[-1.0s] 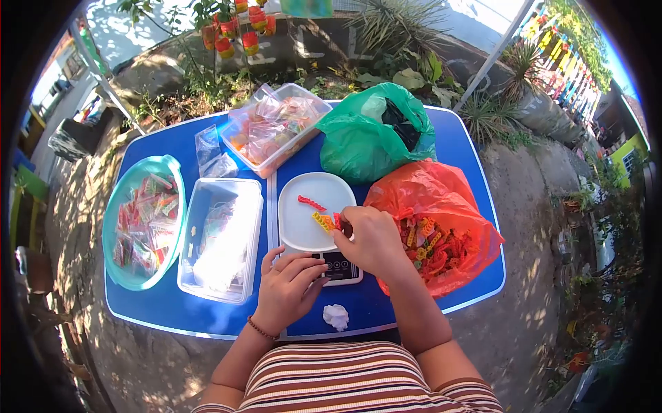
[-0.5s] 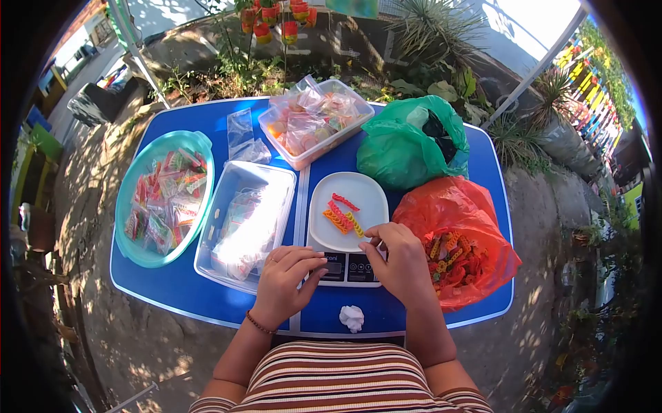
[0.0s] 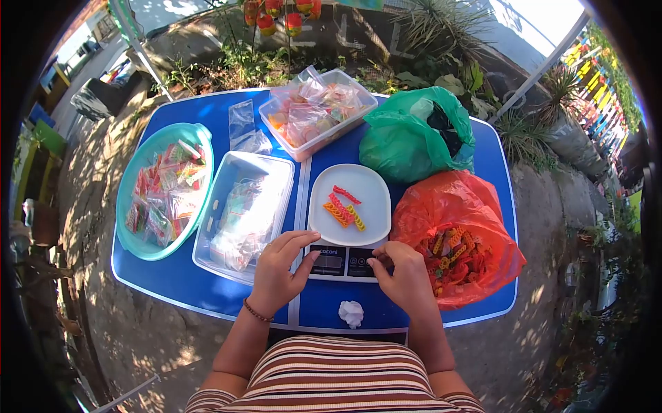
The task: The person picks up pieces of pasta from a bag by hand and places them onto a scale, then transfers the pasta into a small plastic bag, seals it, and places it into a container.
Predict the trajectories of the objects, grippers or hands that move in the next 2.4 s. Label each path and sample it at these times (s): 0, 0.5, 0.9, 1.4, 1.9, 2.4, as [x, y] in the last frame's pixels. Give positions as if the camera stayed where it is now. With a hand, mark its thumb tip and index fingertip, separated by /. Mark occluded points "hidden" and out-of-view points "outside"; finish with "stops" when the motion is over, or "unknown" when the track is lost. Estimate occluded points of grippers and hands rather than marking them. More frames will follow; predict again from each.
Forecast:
left hand: [314, 255]/[317, 236] [313, 255]/[315, 238] [310, 254]/[313, 239] [296, 259]/[297, 248] [229, 249]/[221, 233] [233, 245]/[224, 228]
right hand: [372, 260]/[379, 254] [361, 268]/[367, 261] [356, 271]/[361, 263] [334, 276]/[336, 270] [258, 227]/[251, 216] [251, 223]/[251, 216]

